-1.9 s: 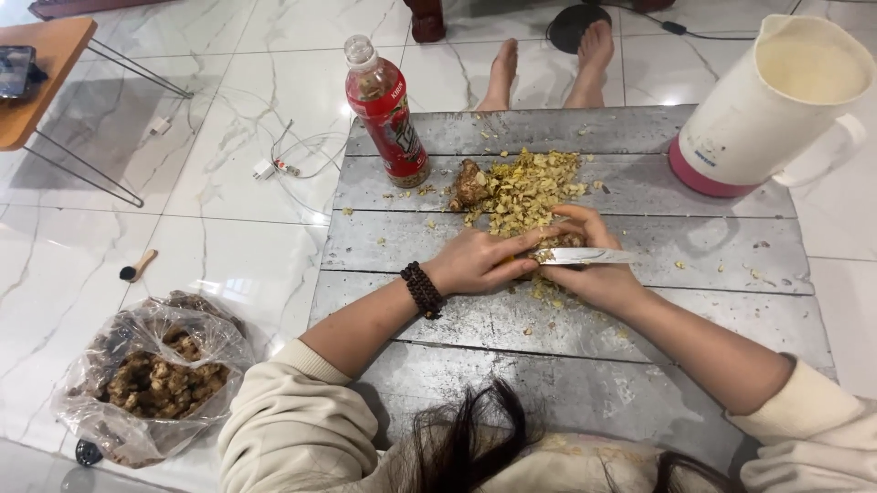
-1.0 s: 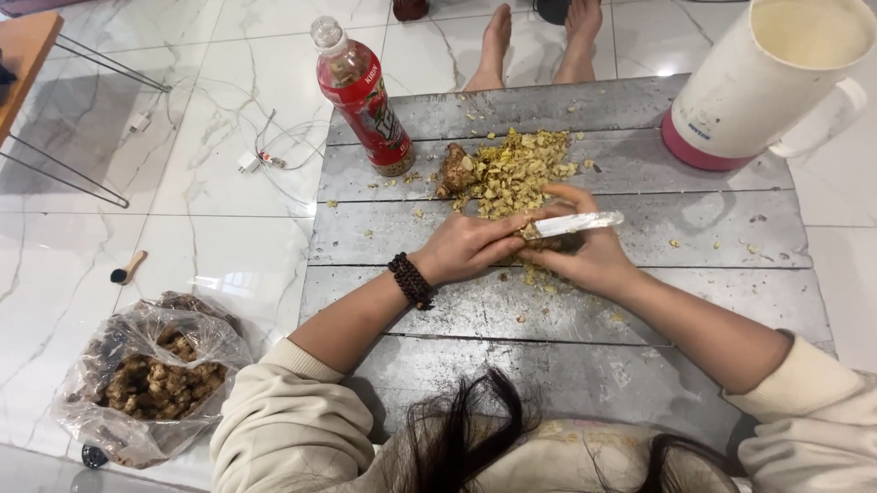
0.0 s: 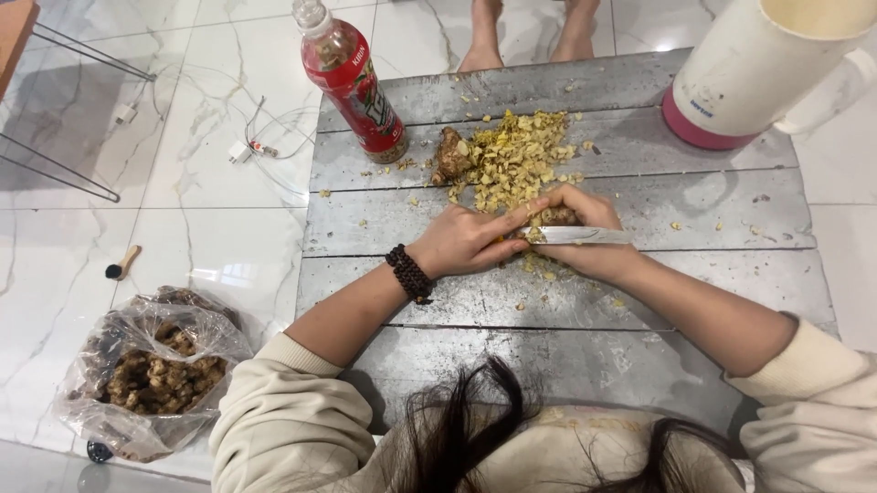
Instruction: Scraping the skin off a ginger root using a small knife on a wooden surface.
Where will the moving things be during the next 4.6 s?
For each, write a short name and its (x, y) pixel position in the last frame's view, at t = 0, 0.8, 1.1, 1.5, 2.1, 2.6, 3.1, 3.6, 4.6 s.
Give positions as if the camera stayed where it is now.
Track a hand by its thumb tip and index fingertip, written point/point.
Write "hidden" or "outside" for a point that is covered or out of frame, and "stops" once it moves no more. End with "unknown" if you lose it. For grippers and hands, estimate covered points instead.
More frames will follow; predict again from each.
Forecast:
small knife with yellow handle: (551, 234) (549, 236) (548, 214) (532, 200) (545, 229) (547, 234) (548, 233) (545, 233) (539, 202)
left hand: (520, 242)/(543, 200) (521, 245)/(541, 202) (513, 226)/(535, 195) (512, 215)/(519, 165) (518, 236)/(539, 197) (521, 244)/(540, 193) (521, 243)/(536, 192) (514, 239)/(526, 181) (515, 216)/(515, 150)
right hand: (525, 242)/(537, 209) (533, 238)/(535, 201) (525, 242)/(526, 212) (522, 244)/(534, 197) (534, 239)/(534, 203) (536, 245)/(537, 199) (536, 244)/(536, 195) (533, 243)/(531, 191) (522, 238)/(526, 200)

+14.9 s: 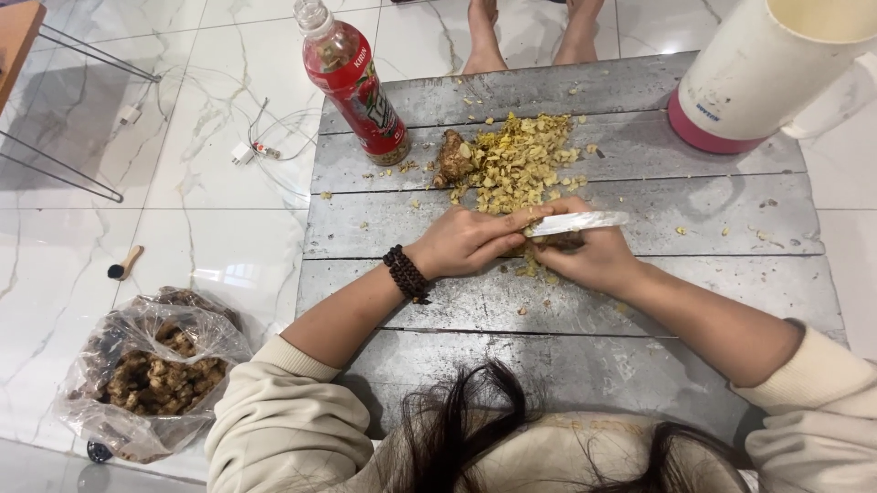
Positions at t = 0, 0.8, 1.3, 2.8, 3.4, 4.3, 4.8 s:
small knife with yellow handle: (550, 225) (548, 223) (551, 227) (555, 246) (556, 244) (548, 219) (547, 234)
left hand: (515, 236)/(542, 206) (514, 233)/(540, 202) (520, 238)/(546, 203) (527, 257)/(545, 206) (526, 255)/(545, 207) (517, 236)/(537, 204) (518, 249)/(540, 208)

